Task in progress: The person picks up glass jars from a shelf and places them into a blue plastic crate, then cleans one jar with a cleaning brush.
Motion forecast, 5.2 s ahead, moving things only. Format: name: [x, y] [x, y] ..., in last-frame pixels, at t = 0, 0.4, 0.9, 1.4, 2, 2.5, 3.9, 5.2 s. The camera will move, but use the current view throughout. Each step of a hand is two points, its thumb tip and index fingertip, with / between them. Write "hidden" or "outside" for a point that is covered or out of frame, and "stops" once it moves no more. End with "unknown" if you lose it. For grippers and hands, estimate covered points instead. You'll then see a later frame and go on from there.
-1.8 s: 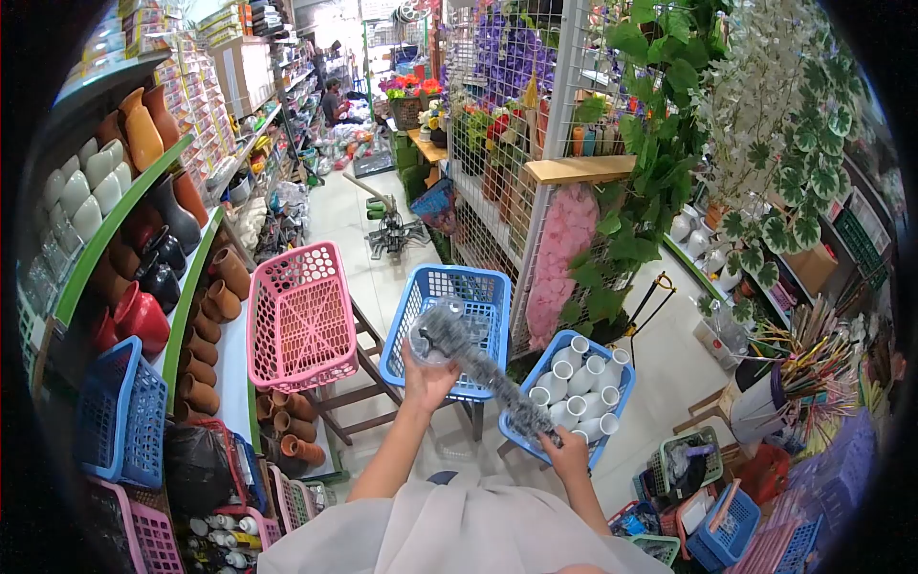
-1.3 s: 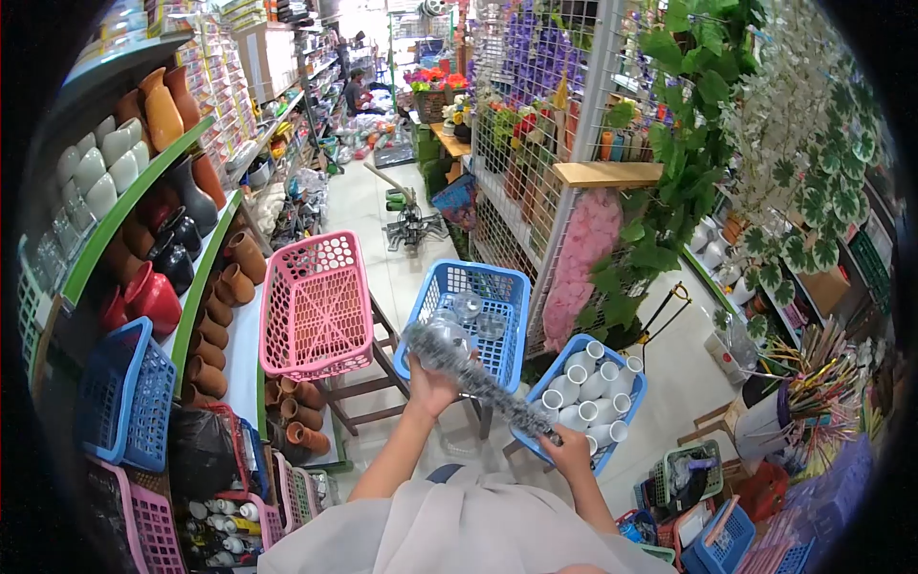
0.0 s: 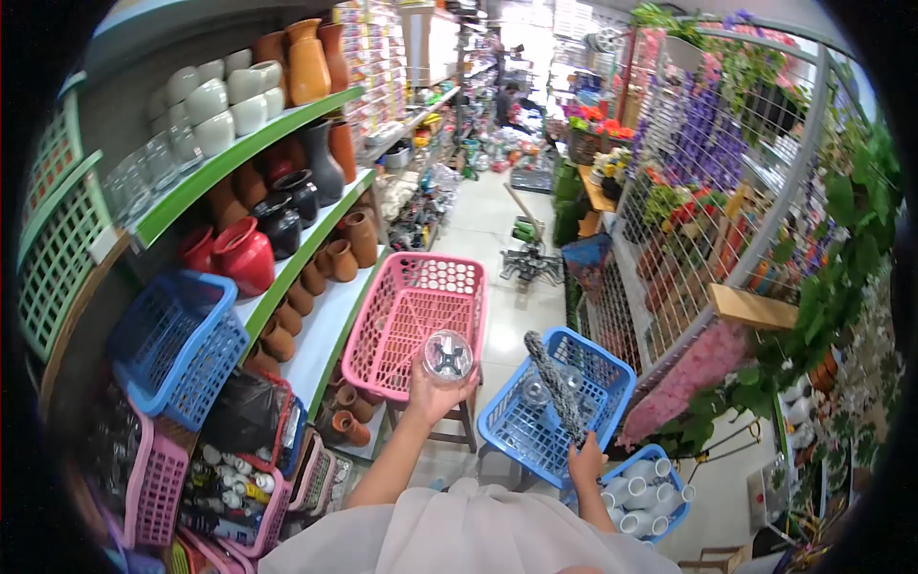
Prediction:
gray fluffy duster brush: [555, 387] [563, 402] [560, 408] [560, 408] [560, 408] [560, 408] [560, 408] [592, 378]
clear jar with dark blade base: [448, 356] [412, 407] [392, 485] [270, 533] [116, 445] [126, 437] hidden hidden
left hand: [419, 350]/[454, 345] [381, 402]/[412, 389] [391, 505]/[375, 466] [271, 545]/[251, 508] [107, 503]/[91, 485] [123, 504]/[108, 482] [375, 504]/[377, 483] [559, 419]/[568, 405]
right hand: [570, 447]/[589, 434] [522, 435]/[540, 404] [402, 509]/[391, 458] [293, 557]/[251, 500] [126, 467]/[103, 412] [138, 465]/[122, 422] [408, 508]/[406, 498] [602, 449]/[613, 446]

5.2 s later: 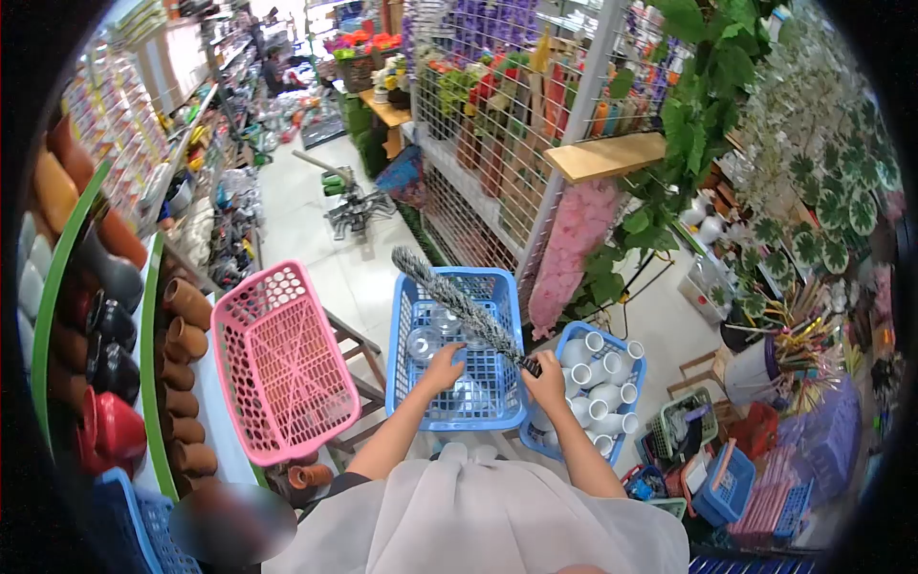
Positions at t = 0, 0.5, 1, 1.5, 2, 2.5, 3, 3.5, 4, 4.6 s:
gray fluffy duster brush: [466, 310] [549, 323] [540, 335] [547, 376] [588, 397] [581, 426] [599, 415] [609, 384] [584, 410] [577, 413]
clear jar with dark blade base: hidden [475, 330] [491, 315] [489, 322] [509, 377] [523, 395] [525, 408] [506, 386] [518, 403] [523, 403]
left hand: [462, 364]/[462, 344] [478, 344]/[482, 320] [496, 338]/[484, 292] [494, 347]/[480, 295] [513, 402]/[510, 348] [527, 421]/[518, 367] [532, 430]/[519, 370] [519, 408]/[480, 359] [529, 423]/[505, 370] [494, 405]/[518, 381]
right hand: [523, 372]/[532, 362] [563, 400]/[574, 393] [563, 405]/[578, 400] [597, 433]/[607, 424] [633, 447]/[644, 438] [636, 464]/[646, 453] [645, 458]/[656, 453] [632, 452]/[638, 445] [625, 458]/[632, 449] [622, 461]/[631, 451]

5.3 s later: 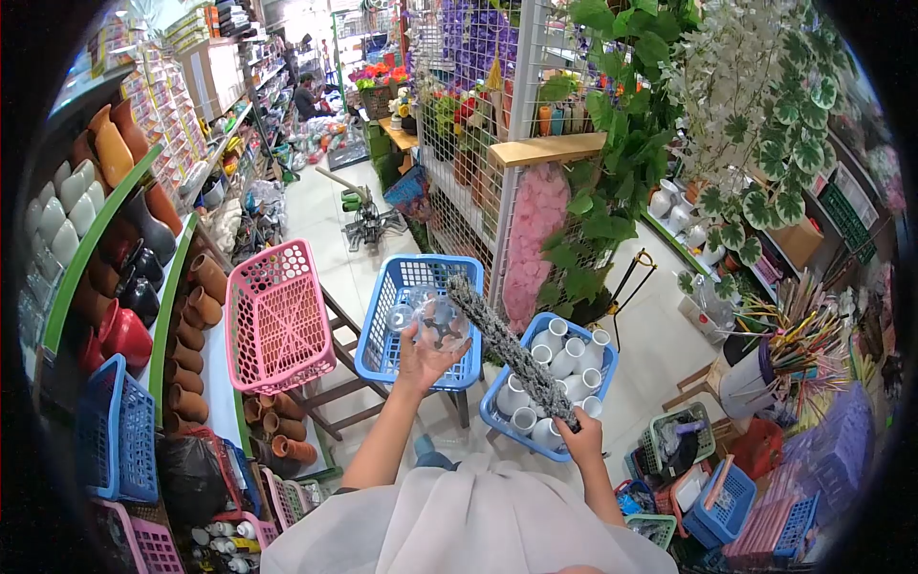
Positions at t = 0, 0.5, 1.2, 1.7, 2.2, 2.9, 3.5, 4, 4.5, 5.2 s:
gray fluffy duster brush: [512, 353] [496, 362] [483, 356] [480, 350] [404, 327] [398, 341] stops
clear jar with dark blade base: [442, 327] [439, 328] [428, 333] [414, 352] [343, 405] [236, 489] [109, 520] hidden hidden hidden
left hand: [412, 323]/[434, 303] [421, 325]/[437, 304] [397, 325]/[445, 315] [381, 345]/[419, 329] [310, 410]/[341, 386] [226, 501]/[220, 466] unknown
right hand: [553, 421]/[567, 420] [546, 428]/[560, 424] [531, 426]/[545, 420] [523, 409]/[537, 408] [446, 364]/[457, 355] [254, 514]/[216, 469] [122, 538]/[101, 502] unknown

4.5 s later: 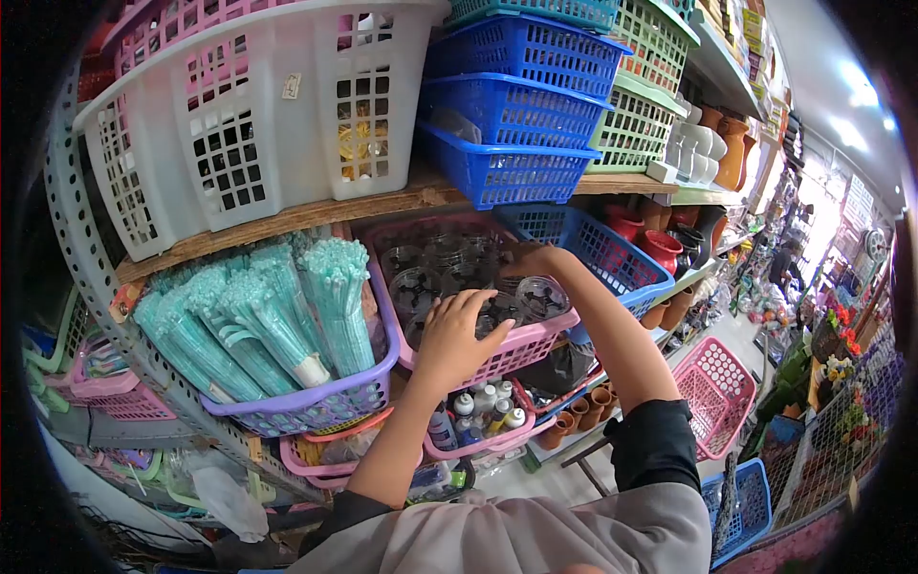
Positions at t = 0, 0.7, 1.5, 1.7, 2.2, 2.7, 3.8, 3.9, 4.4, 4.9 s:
gray fluffy duster brush: [726, 502] [726, 502] [726, 502] [726, 502] [732, 506] [759, 502] [761, 513] [762, 511] stops
clear jar with dark blade base: [728, 493] [728, 493] [728, 493] [728, 493] [728, 493] [728, 493] [747, 492] [754, 487] [769, 475] [769, 474]
left hand: [507, 325]/[492, 291] [508, 322]/[501, 291] [727, 486]/[734, 472] [729, 513]/[737, 502] [719, 519]/[721, 514] [723, 501]/[725, 495] [740, 506]/[752, 479] [747, 502]/[758, 475] [757, 494]/[779, 456] [761, 490]/[778, 448]
right hand: [499, 282]/[501, 250] [547, 292]/[552, 265] [732, 501]/[735, 495] [736, 535]/[735, 534] [708, 555]/[715, 557] [725, 553]/[726, 561] [723, 558]/[718, 564] [724, 556]/[719, 563] [731, 556]/[730, 565] [731, 558]/[729, 565]

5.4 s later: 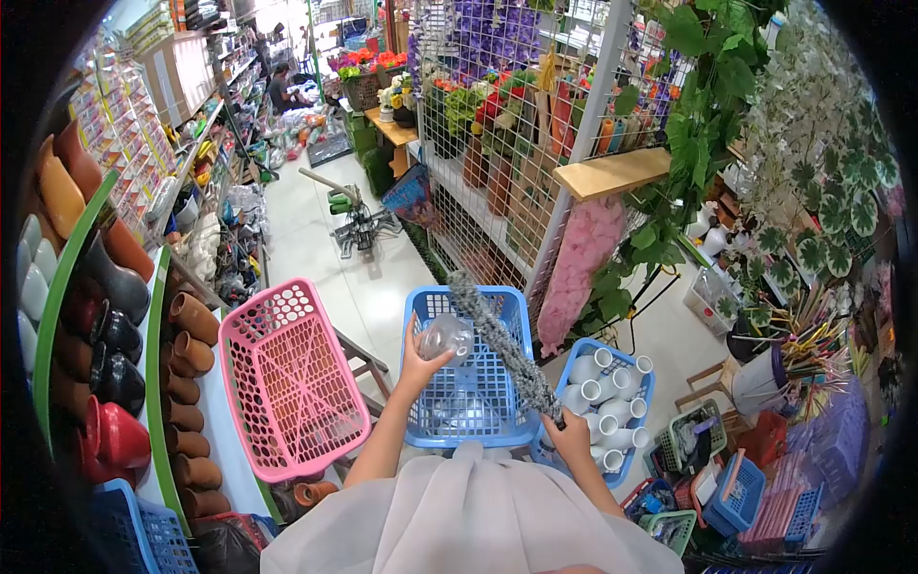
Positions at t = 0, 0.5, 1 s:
left hand: [449, 353]/[410, 314] [440, 363]/[427, 327] [432, 364]/[435, 328]

